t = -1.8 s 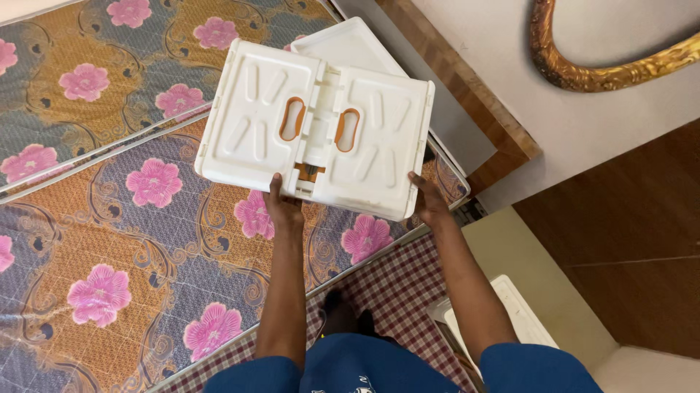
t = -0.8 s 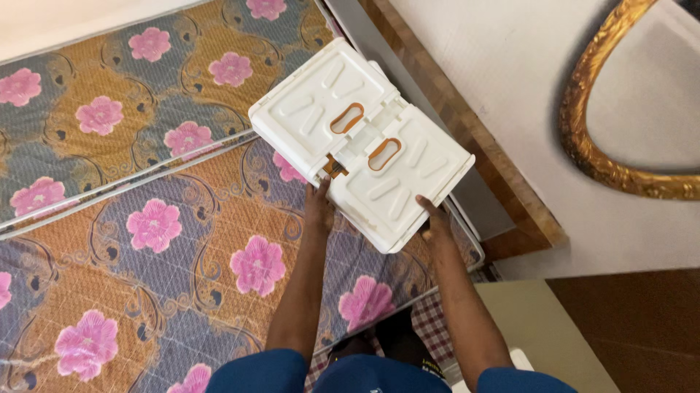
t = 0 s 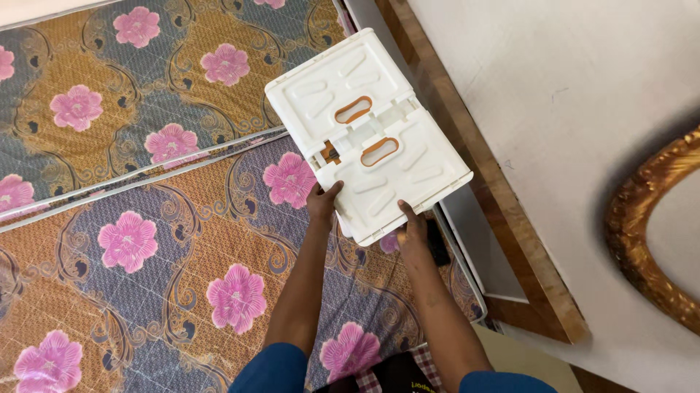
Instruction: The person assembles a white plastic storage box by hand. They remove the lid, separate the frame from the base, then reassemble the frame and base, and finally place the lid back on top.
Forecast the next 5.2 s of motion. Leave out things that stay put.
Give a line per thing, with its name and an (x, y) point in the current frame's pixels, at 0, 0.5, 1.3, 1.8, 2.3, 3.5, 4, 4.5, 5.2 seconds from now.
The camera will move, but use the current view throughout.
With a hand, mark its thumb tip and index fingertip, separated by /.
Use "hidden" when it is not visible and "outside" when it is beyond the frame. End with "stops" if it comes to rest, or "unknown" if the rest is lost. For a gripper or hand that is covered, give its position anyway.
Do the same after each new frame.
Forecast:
white folded plastic box frame with orange handles: (367, 134) (369, 138) (366, 141) (366, 145) (367, 146) (360, 108) stops
left hand: (340, 183)/(333, 177) (336, 173)/(330, 170) (333, 171)/(328, 168) (334, 175)/(327, 171) (317, 184)/(312, 182) (239, 218)/(272, 167) (239, 287)/(290, 220) outside outside
right hand: (399, 205)/(407, 194) (386, 202)/(391, 200) (385, 202)/(389, 203) (383, 205)/(387, 211) (390, 208)/(393, 213) (535, 262)/(509, 208) (591, 381)/(559, 297) outside outside

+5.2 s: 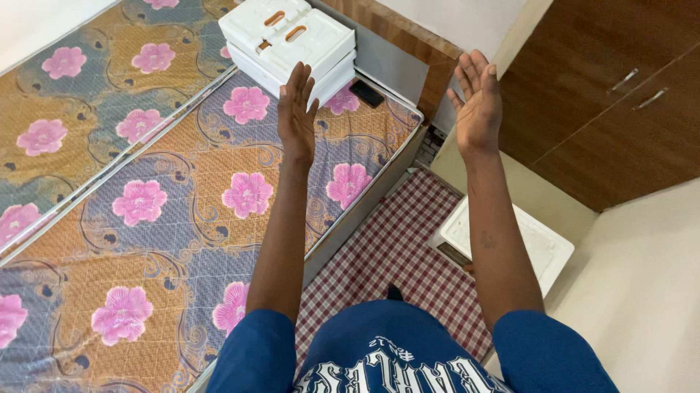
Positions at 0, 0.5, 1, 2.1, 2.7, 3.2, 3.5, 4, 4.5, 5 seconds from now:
left hand: (283, 90)/(298, 65) (266, 110)/(296, 84) (291, 130)/(327, 102) (286, 277)/(333, 237) (211, 305)/(267, 267) (176, 304)/(235, 272) (174, 312)/(235, 281) (165, 364)/(225, 331) outside/(224, 363) (173, 390)/(229, 354)
right hand: (494, 72)/(475, 52) (472, 149)/(474, 117) (493, 214)/(517, 174) outside outside outside outside outside outside outside

